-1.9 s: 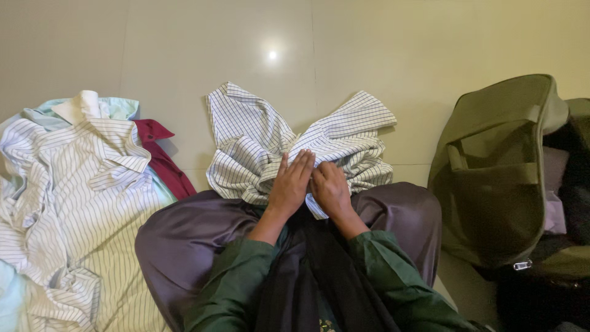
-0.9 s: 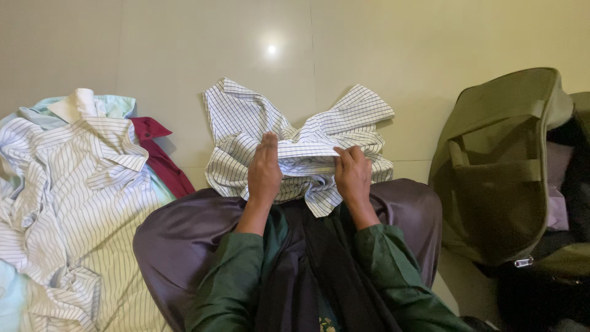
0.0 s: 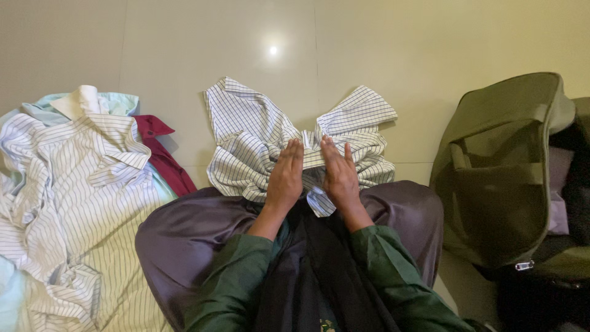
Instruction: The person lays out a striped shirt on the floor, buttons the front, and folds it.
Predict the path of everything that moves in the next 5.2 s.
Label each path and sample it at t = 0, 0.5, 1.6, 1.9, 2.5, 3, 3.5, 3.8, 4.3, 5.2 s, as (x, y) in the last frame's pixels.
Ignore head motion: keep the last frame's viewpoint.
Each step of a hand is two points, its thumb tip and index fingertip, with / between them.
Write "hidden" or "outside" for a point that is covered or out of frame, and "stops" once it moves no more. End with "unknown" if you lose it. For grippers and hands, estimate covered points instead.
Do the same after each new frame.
white striped short-sleeve shirt: (306, 153) (304, 151) (301, 147) (301, 146) (301, 145) (300, 147) (301, 146) (297, 141) (302, 147) (299, 151)
left hand: (295, 164)/(299, 144) (289, 162)/(291, 142) (305, 173)/(306, 150) (304, 174)/(304, 152) (303, 176)/(301, 158) (291, 166)/(291, 148) (286, 168)/(285, 150) (310, 173)/(314, 149) (284, 165)/(292, 140) (266, 158)/(271, 146)
right hand: (334, 165)/(323, 141) (356, 156)/(353, 132) (345, 165)/(336, 143) (347, 163)/(341, 140) (312, 174)/(309, 156) (341, 163)/(333, 142) (347, 159)/(345, 142) (321, 173)/(314, 145) (332, 167)/(326, 143) (332, 158)/(332, 146)

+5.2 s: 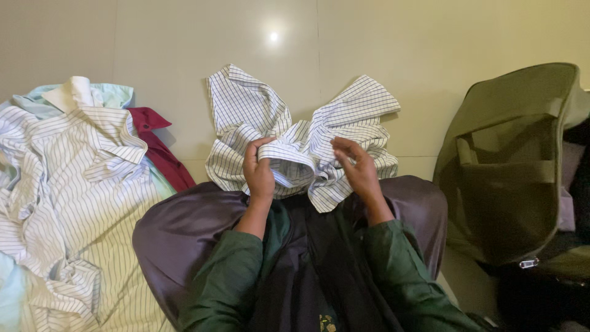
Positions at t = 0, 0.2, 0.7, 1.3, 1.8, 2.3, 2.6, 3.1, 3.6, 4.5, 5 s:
white striped short-sleeve shirt: (301, 145) (301, 145) (303, 149) (303, 150) (307, 151) (305, 148) (302, 138) (316, 126) (313, 60) (343, 27) (321, 130)
left hand: (266, 153)/(272, 140) (272, 161)/(274, 148) (312, 181)/(311, 173) (281, 137)/(294, 122) (270, 144)/(284, 134) (229, 106)/(227, 101) (169, 60)/(173, 58) (169, 78)/(133, 48) outside outside (228, 175)/(231, 174)
right hand: (334, 152)/(334, 140) (334, 148)/(331, 143) (333, 141)/(330, 128) (325, 141)/(317, 138) (354, 135)/(351, 126) (404, 159)/(403, 149) (421, 137)/(432, 128) (488, 85)/(498, 60) (528, 61)/(524, 33) outside (421, 178)/(413, 174)

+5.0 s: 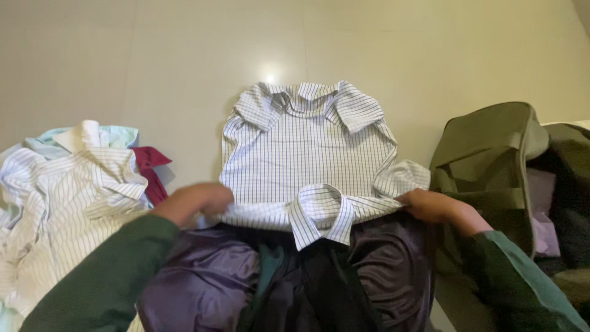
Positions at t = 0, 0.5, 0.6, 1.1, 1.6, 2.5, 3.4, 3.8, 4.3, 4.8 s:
white striped short-sleeve shirt: (309, 164) (420, 53) (446, 60) (257, 141) (273, 136) (267, 134) (260, 127) (280, 116) (286, 121) (293, 116)
left hand: (220, 208)/(223, 206) (246, 9)/(250, 4) (227, 11)/(232, 4) (93, 14)/outside (143, 94)/(130, 76) (234, 167)/(214, 149) (194, 142)/(166, 140) (213, 121)/(189, 110) (256, 170)/(255, 145) (242, 194)/(233, 213)
right hand: (405, 208)/(398, 204) (565, 90)/(567, 66) (524, 141)/(527, 115) (225, 302)/(208, 265) (266, 258)/(255, 236) (358, 151)/(360, 137) (332, 122)/(339, 107) (353, 123)/(363, 109) (356, 135)/(368, 119) (387, 168)/(391, 161)

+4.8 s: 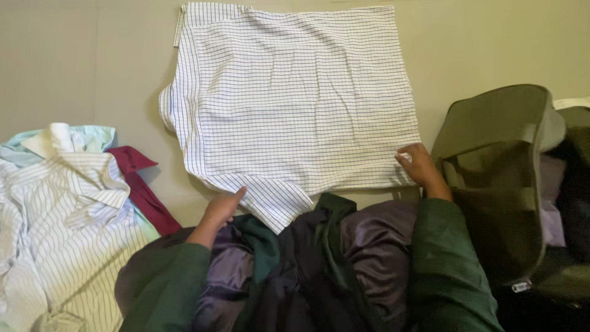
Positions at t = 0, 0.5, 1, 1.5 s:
left hand: (243, 190)/(235, 209) (252, 195)/(246, 198) (248, 198)/(244, 200) (211, 222)/(206, 218)
right hand: (396, 159)/(399, 152) (398, 192)/(399, 184) (401, 192)/(400, 188) (400, 199)/(403, 194)

